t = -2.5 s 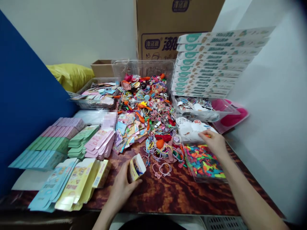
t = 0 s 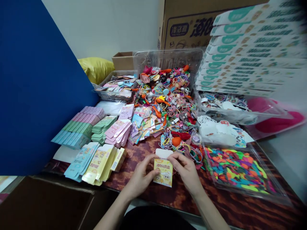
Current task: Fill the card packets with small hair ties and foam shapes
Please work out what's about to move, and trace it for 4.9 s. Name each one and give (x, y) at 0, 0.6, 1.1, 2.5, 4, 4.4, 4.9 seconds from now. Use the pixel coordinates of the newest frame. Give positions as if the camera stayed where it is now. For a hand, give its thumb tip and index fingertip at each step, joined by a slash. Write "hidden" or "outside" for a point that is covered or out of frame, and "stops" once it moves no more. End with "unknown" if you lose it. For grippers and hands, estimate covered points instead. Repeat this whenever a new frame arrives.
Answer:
yellow card packet: (163, 171) (162, 170) (163, 169) (161, 178) (163, 173) stops
left hand: (159, 171)/(159, 158) (157, 169)/(153, 151) (158, 169)/(154, 152) (158, 175)/(156, 158) (159, 170)/(157, 153) (159, 169)/(158, 152) (158, 171)/(158, 155)
right hand: (169, 157)/(168, 160) (167, 158)/(163, 156) (170, 160)/(174, 152) (163, 160)/(161, 165) (162, 157)/(163, 162) (162, 157)/(161, 162) (163, 158)/(165, 162)

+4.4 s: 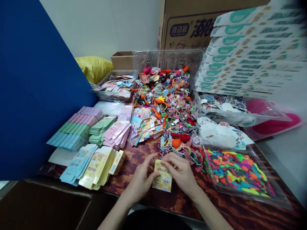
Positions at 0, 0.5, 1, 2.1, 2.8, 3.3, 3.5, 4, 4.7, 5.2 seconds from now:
yellow card packet: (163, 176) (162, 178) (161, 178) (161, 180) (162, 186) (162, 183) (162, 183) (163, 182) (120, 159) (120, 164)
left hand: (159, 173)/(157, 155) (157, 175)/(158, 158) (158, 176)/(155, 157) (158, 177)/(154, 154) (158, 181)/(159, 161) (157, 174)/(156, 155) (158, 174)/(158, 155) (159, 174)/(161, 159) (122, 165)/(128, 154) (106, 163)/(99, 155)
right hand: (163, 160)/(161, 165) (163, 161)/(165, 165) (167, 159)/(168, 162) (166, 166)/(165, 168) (166, 170)/(168, 176) (170, 172)/(165, 166) (171, 173)/(164, 167) (166, 174)/(164, 165) (148, 172)/(142, 167) (152, 173)/(149, 172)

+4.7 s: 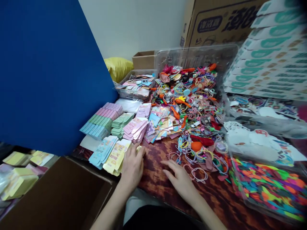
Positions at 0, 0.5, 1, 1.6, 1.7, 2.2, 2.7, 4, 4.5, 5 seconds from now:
yellow card packet: (117, 157) (117, 157) (122, 150) (166, 156) (174, 157) (177, 170) (183, 172) (186, 182) (184, 182) (178, 182)
left hand: (142, 158)/(148, 149) (126, 154)/(121, 146) (124, 151)/(122, 147) (166, 171)/(175, 165) (172, 171)/(178, 162) (180, 175)/(183, 168) (186, 176)/(185, 171) (177, 176)/(175, 159) (175, 174)/(175, 157) (171, 170)/(174, 158)
right hand: (166, 169)/(160, 164) (170, 172)/(166, 170) (170, 171)/(166, 170) (172, 160)/(167, 148) (180, 156)/(175, 151) (180, 165)/(179, 152) (190, 161)/(182, 158) (185, 167)/(185, 169) (188, 169)/(181, 166) (185, 166)/(181, 163)

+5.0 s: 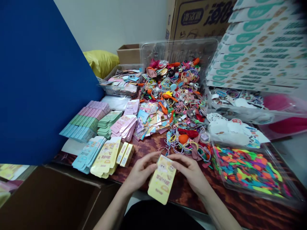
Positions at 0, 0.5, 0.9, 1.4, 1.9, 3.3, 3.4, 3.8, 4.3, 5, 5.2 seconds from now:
yellow card packet: (162, 179) (151, 155) (148, 158) (150, 150) (154, 151) (162, 160) (161, 159) (154, 157) (157, 159) (166, 155) (166, 157)
purple die-cut card: hidden (152, 131) (146, 126) (158, 139) (161, 141) (149, 142) stops
hair tie with light blue charm: hidden hidden hidden hidden hidden (169, 139) (168, 139) (190, 134) (180, 132) (177, 151) (180, 147)
left hand: (158, 165)/(161, 153) (156, 165)/(148, 148) (152, 169)/(145, 151) (154, 155)/(150, 142) (158, 153)/(154, 141) (159, 171)/(158, 152) (158, 169)/(157, 151) (153, 167)/(149, 150) (156, 169)/(153, 151) (163, 166)/(161, 149) (162, 167)/(161, 150)
right hand: (171, 159)/(168, 157) (146, 135)/(148, 134) (150, 125)/(149, 123) (162, 133)/(166, 136) (176, 130)/(180, 135) (169, 131)/(169, 131) (165, 131)/(166, 131) (187, 122)/(183, 126) (182, 137)/(180, 138) (173, 146)/(178, 152) (173, 146)/(174, 146)

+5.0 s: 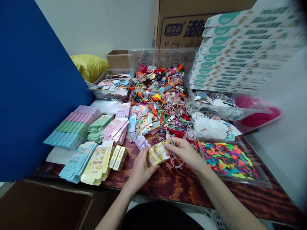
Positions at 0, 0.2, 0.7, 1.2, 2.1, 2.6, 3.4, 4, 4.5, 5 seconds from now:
bunch of colorful foam shapes: hidden hidden hidden hidden (230, 157) (228, 148) (228, 151) (228, 153) (231, 153) (234, 154)
right hand: (164, 144)/(168, 150) (164, 144)/(164, 144) (163, 142)/(161, 141) (195, 142)/(192, 147) (221, 144)/(218, 147) (228, 141)/(224, 139) (214, 144)/(216, 146) (220, 142)/(221, 146) (227, 142)/(230, 144) (231, 143)/(234, 147)

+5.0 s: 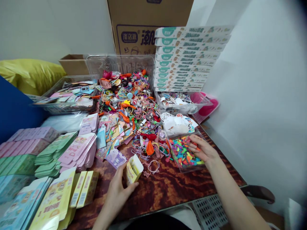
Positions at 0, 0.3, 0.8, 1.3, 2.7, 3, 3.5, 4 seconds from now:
bunch of colorful foam shapes: (193, 146) (197, 137) hidden hidden hidden hidden (134, 161) hidden
white die-cut sticker: hidden (190, 123) (186, 125) (189, 123) (138, 164) hidden hidden hidden
left hand: (134, 180)/(129, 164) (134, 180)/(128, 164) (132, 181)/(127, 164) (133, 180)/(129, 163) (136, 178)/(131, 163) (136, 178)/(131, 163) (135, 177)/(130, 162) (135, 173)/(126, 160)
right hand: (190, 138)/(193, 141) (190, 131)/(190, 130) (184, 128)/(188, 130) (192, 123)/(195, 126) (133, 152)/(139, 157) (137, 160)/(139, 166) (127, 153)/(132, 161) (136, 164)/(133, 168)

